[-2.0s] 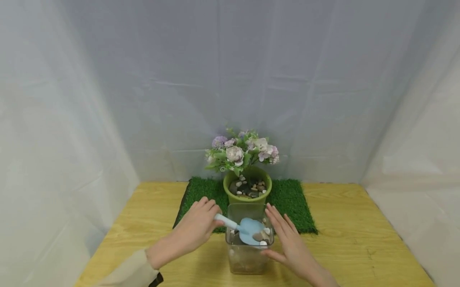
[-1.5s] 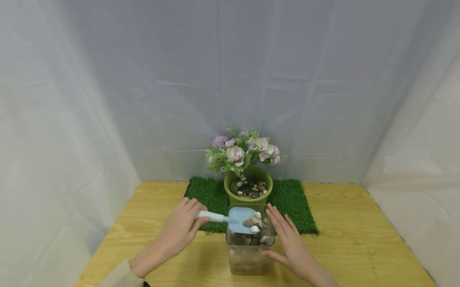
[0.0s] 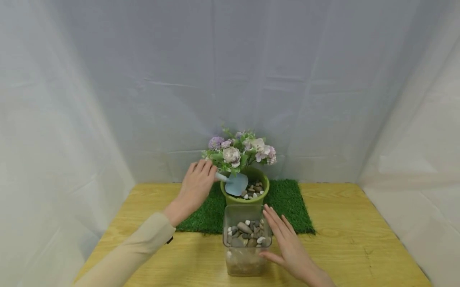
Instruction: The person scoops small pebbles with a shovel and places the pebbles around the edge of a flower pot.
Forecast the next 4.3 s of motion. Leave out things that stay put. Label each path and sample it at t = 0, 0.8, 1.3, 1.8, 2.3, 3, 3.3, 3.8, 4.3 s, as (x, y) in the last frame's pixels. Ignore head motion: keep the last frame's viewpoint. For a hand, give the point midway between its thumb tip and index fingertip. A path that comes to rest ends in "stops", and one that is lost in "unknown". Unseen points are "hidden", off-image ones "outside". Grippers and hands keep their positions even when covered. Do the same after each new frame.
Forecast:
light blue shovel with white handle: (229, 181) (220, 199) (232, 224) (240, 230) (243, 226) (248, 224) (244, 227) stops
left hand: (210, 172) (194, 195) (211, 214) (224, 216) (226, 212) (236, 211) (228, 211) stops

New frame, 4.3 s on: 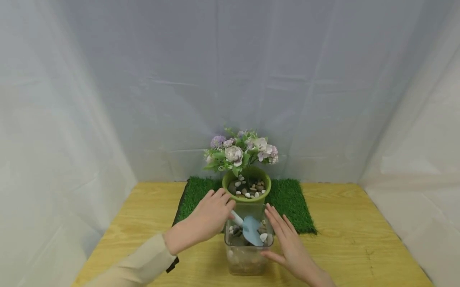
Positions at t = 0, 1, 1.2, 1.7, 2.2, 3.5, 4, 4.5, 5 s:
light blue shovel with white handle: (245, 226) (237, 215) (229, 214) (223, 203) (239, 185) (221, 203) (199, 207) (160, 219) (156, 231)
scoop of small pebbles: (263, 234) (260, 213) (253, 209) (245, 197) (252, 184) hidden hidden hidden hidden
left hand: (227, 211) (213, 208) (205, 208) (199, 199) (219, 179) (195, 203) (177, 211) (143, 229) (136, 239)

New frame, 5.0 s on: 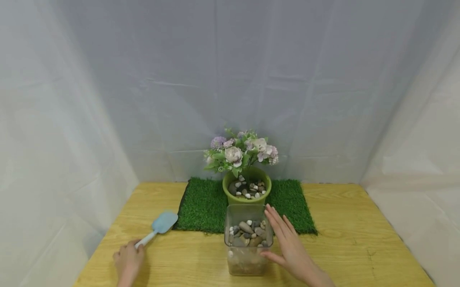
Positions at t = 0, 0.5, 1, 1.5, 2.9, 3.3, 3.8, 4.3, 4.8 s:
left hand: (137, 239) (144, 245) (151, 250) (149, 236) (219, 181) stops
right hand: (256, 228) (256, 228) (256, 228) (258, 226) (264, 179) stops

